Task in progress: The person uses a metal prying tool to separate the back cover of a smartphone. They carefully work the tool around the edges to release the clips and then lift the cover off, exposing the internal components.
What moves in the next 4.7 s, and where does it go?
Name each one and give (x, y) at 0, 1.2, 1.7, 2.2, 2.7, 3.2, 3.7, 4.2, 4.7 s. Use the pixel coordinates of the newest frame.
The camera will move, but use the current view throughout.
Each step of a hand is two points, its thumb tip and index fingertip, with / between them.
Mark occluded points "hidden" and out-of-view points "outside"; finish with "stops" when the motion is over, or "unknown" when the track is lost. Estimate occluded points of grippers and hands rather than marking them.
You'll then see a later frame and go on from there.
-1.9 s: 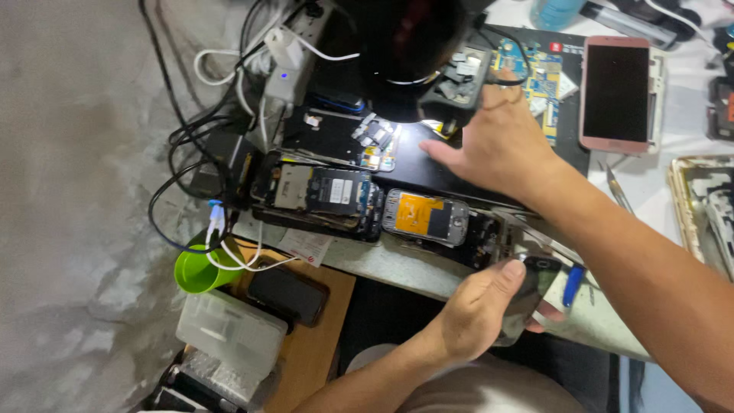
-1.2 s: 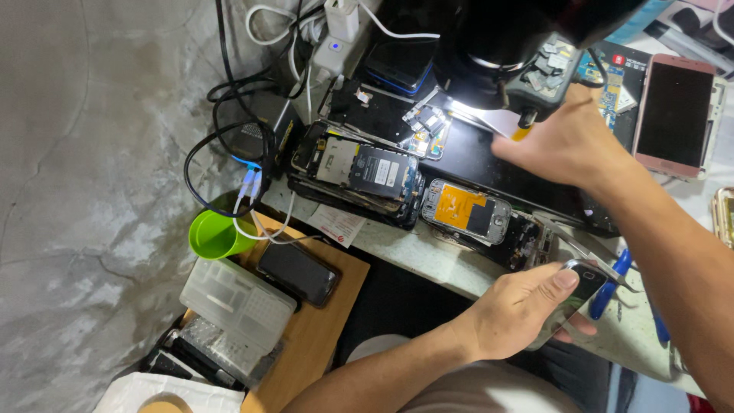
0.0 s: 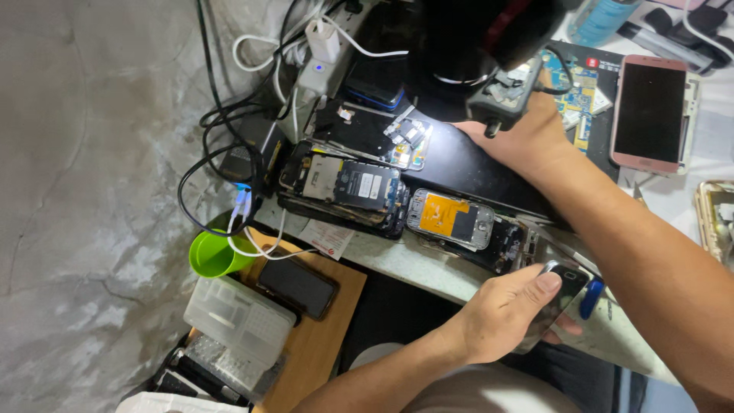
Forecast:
dark gray smartphone: (553, 303) (569, 295) (555, 294) (562, 297) (569, 297) (566, 298) stops
gold tablet frame stacked with phone covers: (718, 224) (718, 224) (718, 224) outside outside outside outside outside outside
left hand: (550, 277)/(576, 299) (540, 261)/(570, 258) (540, 260)/(569, 255) (550, 262)/(579, 259) (557, 265)/(585, 262) (555, 266)/(582, 262) (554, 265)/(581, 260) (555, 264)/(582, 261) (543, 261)/(578, 260)
right hand: (450, 130)/(476, 100) (590, 273)/(617, 253) outside (724, 311)/outside outside outside (699, 277)/outside (716, 285)/outside (669, 338)/(692, 318)

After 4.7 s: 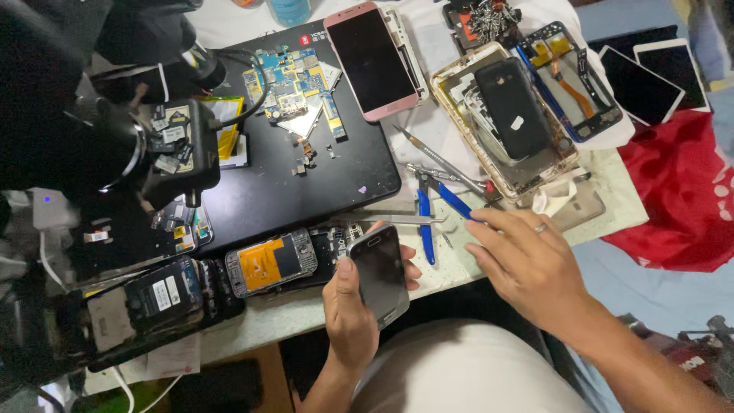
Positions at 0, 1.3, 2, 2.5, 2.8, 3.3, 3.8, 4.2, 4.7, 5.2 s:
dark gray smartphone: (381, 276) (407, 287) (390, 288) (386, 287) (382, 288) (381, 289) (380, 292) (379, 297) stops
metal scalpel-style prying tool: (440, 162) (435, 121) (495, 188) (487, 208) (491, 211) (497, 211) (489, 209) (479, 223) (482, 225) (457, 191)
left hand: (340, 260)/(381, 227) (388, 283)/(422, 279) (361, 265)/(411, 252) (349, 260)/(406, 253) (344, 259)/(398, 245) (338, 260)/(386, 233) (335, 262)/(390, 235) (334, 266)/(399, 257) stops
right hand: (473, 247)/(474, 225) (437, 160)/(437, 133) (474, 167)/(459, 140) (441, 217)/(431, 201) (434, 226)/(430, 219) (429, 237)/(429, 223) (418, 236)/(418, 222) (412, 240)/(414, 232) (412, 239)/(412, 232) (410, 219)/(410, 223)

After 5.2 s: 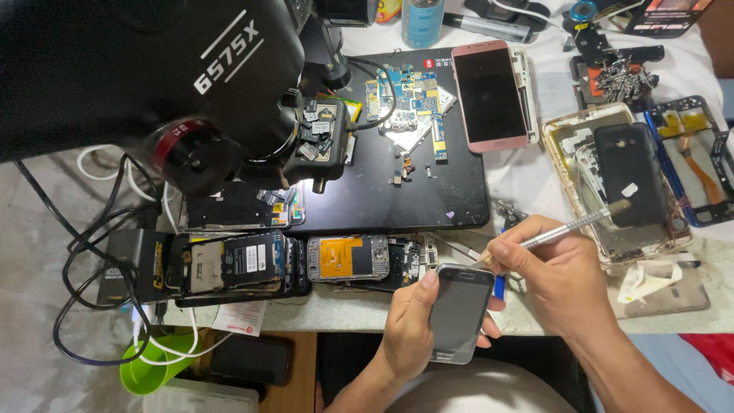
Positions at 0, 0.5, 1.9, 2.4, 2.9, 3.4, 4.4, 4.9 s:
dark gray smartphone: (459, 313) (459, 312) (461, 313) (460, 312) (460, 311) (462, 314) (429, 306) (429, 315)
metal scalpel-style prying tool: (556, 233) (548, 229) (543, 226) (549, 231) (540, 213) (541, 221) (504, 217) (492, 227)
left hand: (425, 271)/(486, 282) (427, 268)/(485, 281) (431, 267)/(488, 288) (428, 266)/(486, 289) (429, 264)/(486, 285) (431, 270)/(487, 288) (428, 269)/(419, 279) (428, 274)/(423, 287)
right hand: (500, 247)/(499, 251) (500, 243)/(499, 248) (502, 247)/(501, 251) (498, 251)/(499, 253) (496, 234)/(494, 240) (496, 240)/(496, 246) (465, 275)/(461, 249) (485, 262)/(484, 247)

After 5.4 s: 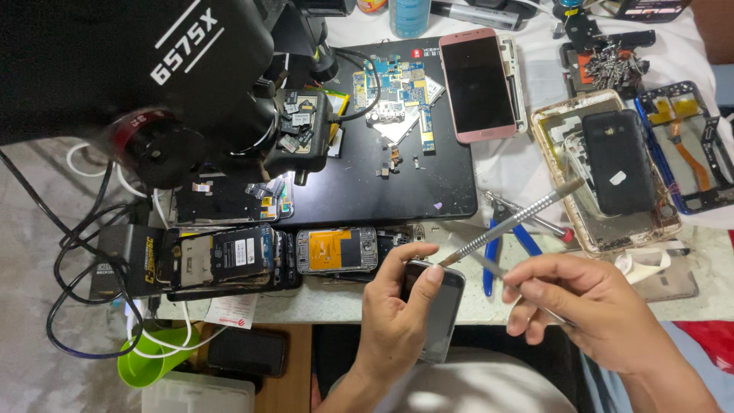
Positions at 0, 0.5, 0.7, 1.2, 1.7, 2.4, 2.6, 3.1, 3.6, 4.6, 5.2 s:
dark gray smartphone: (440, 312) (453, 314) (460, 320) (462, 341) (459, 346) (455, 333) stops
metal scalpel-style prying tool: (510, 223) (528, 225) (540, 237) (521, 244) (508, 245) (488, 229) (486, 231) (488, 231) (486, 227) (492, 231) (493, 232)
curved metal tweezers: (530, 295) (568, 255) (573, 243) (538, 257) (525, 268) (511, 257) stops
left hand: (435, 272)/(437, 256) (452, 273)/(454, 254) (460, 281)/(462, 266) (460, 300)/(462, 288) (464, 306)/(459, 294) (464, 294)/(448, 287) stops
right hand: (530, 286)/(513, 274) (567, 260)/(545, 255) (569, 244)/(547, 245) (547, 246)/(524, 251) (533, 261)/(521, 262) (519, 251)/(506, 255) (518, 252)/(503, 254) (514, 247)/(499, 247) (523, 251)/(511, 247) (521, 252)/(509, 253) (518, 249)/(504, 256)

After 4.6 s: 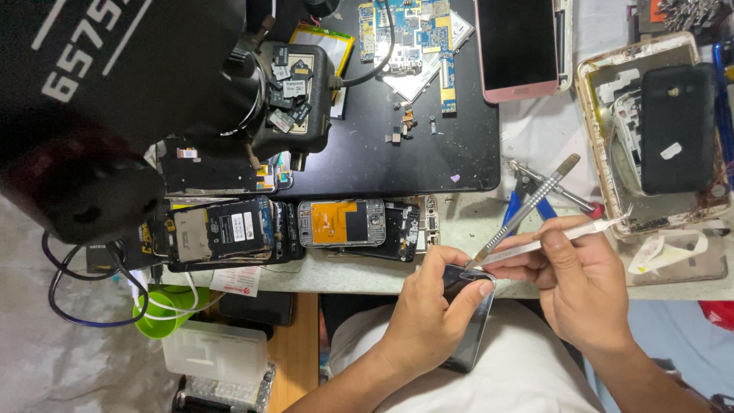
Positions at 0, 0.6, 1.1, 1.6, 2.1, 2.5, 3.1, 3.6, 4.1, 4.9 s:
curved metal tweezers: (550, 240) (543, 239) (545, 242) (546, 243) (554, 247) (546, 242) (593, 230) (510, 279) (498, 275) (498, 279)
left hand: (487, 286)/(465, 267) (485, 286)/(467, 271) (489, 287)/(467, 271) (509, 305)/(469, 263) stops
right hand: (557, 233)/(541, 231) (553, 228)/(534, 233) (554, 230)/(536, 233) (559, 231)/(543, 234) (562, 238)/(547, 236) (551, 233)/(539, 235) (581, 221)/(569, 222) (546, 309)/(522, 271) (538, 307)/(514, 269) (550, 318)/(516, 277)

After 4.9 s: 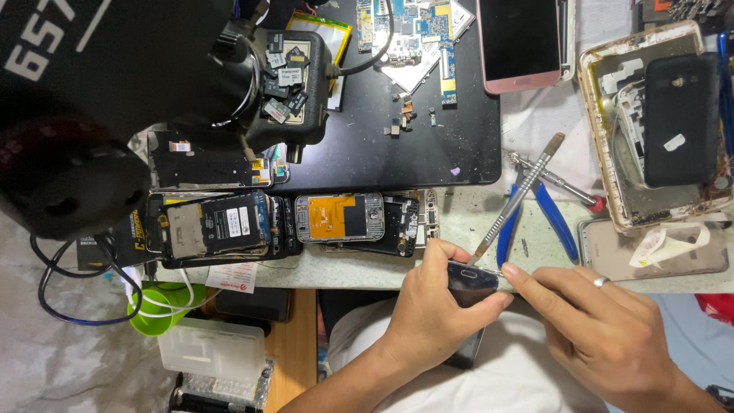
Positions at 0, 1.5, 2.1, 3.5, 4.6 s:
left hand: (506, 298)/(464, 260) (509, 304)/(461, 260) (512, 302)/(463, 260) (511, 310)/(463, 264) (469, 261)/(468, 264)
right hand: (549, 312)/(515, 271) (534, 291)/(515, 264) (540, 306)/(513, 263) (540, 284)/(510, 261) (517, 286)/(508, 258)

